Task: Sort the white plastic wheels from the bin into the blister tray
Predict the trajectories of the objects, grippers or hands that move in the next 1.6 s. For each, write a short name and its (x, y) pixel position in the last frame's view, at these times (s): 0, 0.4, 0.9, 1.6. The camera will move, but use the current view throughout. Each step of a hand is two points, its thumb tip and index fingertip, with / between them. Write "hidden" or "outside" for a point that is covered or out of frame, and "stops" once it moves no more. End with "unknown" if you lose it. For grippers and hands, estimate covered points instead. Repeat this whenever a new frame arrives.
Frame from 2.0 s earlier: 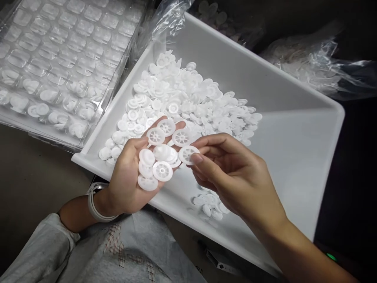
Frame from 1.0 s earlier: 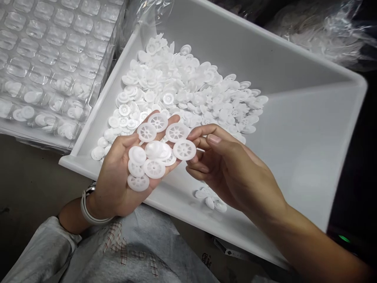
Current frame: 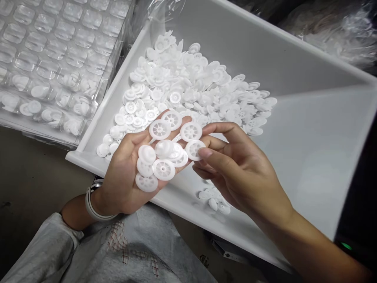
handful of white plastic wheels: (167, 149) (168, 152) (170, 155) (180, 166)
left hand: (155, 125)/(187, 113) (155, 124)/(179, 109) (157, 126)/(186, 114) (169, 132)/(201, 125)
right hand: (195, 146)/(202, 137) (195, 150)/(201, 135) (206, 145)/(206, 135) (198, 126)/(203, 141)

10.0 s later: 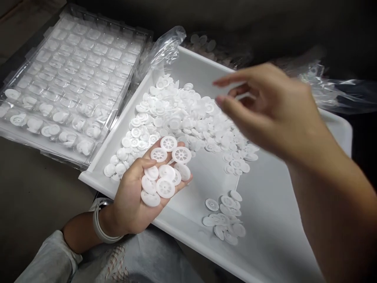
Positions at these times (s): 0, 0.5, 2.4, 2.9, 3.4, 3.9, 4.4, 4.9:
handful of white plastic wheels: (164, 171) (166, 172) (169, 172) (172, 174) (170, 170) (166, 172) (164, 167) (166, 166)
left hand: (159, 154)/(169, 135) (164, 162)/(171, 136) (156, 152)/(177, 135) (156, 158)/(176, 135) (156, 156)/(178, 138) (159, 167)/(173, 145) (158, 171)/(169, 137) (160, 175)/(170, 135)
right hand: (215, 93)/(210, 85) (181, 192)/(184, 179) unknown

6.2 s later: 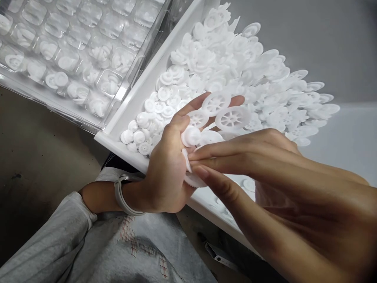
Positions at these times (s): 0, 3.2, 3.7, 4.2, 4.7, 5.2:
handful of white plastic wheels: (209, 132) (227, 149) (207, 169) (210, 158) (234, 147) (238, 146)
white plastic wheel: (191, 137) (204, 144) (205, 145) (205, 145) (207, 152) (208, 156)
left hand: (190, 111)/(216, 86) (218, 119)/(259, 93) (194, 123)/(255, 120) (196, 121)/(257, 106) (212, 124)/(285, 106) (220, 129)/(293, 108)

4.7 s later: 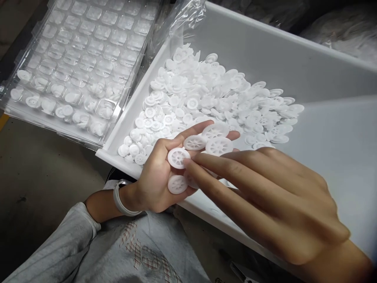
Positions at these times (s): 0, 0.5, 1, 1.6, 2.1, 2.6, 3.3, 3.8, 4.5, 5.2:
handful of white plastic wheels: (199, 153) (199, 152) (195, 152) (195, 153) (195, 153) (204, 157) (203, 158) (203, 156) (205, 157) (199, 155)
white plastic wheel: (178, 158) (181, 161) outside hidden hidden hidden hidden hidden hidden hidden
left hand: (183, 137)/(219, 123) (188, 140)/(222, 124) (174, 129)/(197, 112) (181, 131)/(212, 110) (180, 132)/(215, 116) (197, 147)/(219, 119) (193, 143)/(210, 117) (193, 142)/(197, 118) (193, 141)/(204, 118) (188, 135)/(195, 115)
right hand: (207, 183)/(185, 170) (202, 177)/(186, 162) outside (211, 159)/(191, 146) (195, 144)/(187, 134) unknown

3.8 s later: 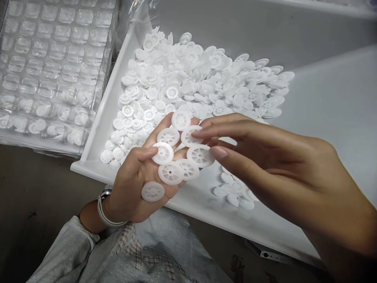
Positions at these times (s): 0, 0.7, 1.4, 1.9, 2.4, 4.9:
handful of white plastic wheels: (178, 152) (179, 153) (174, 151) (173, 148) (172, 147) (255, 220)
left hand: (161, 141)/(169, 111) (161, 139)/(175, 110) (155, 134)/(166, 108) (155, 133)/(174, 106) (155, 135)/(171, 105) (276, 223)/(241, 164)
right hand: (207, 148)/(192, 140) (213, 136)/(203, 141) (197, 164)/(194, 141) unknown

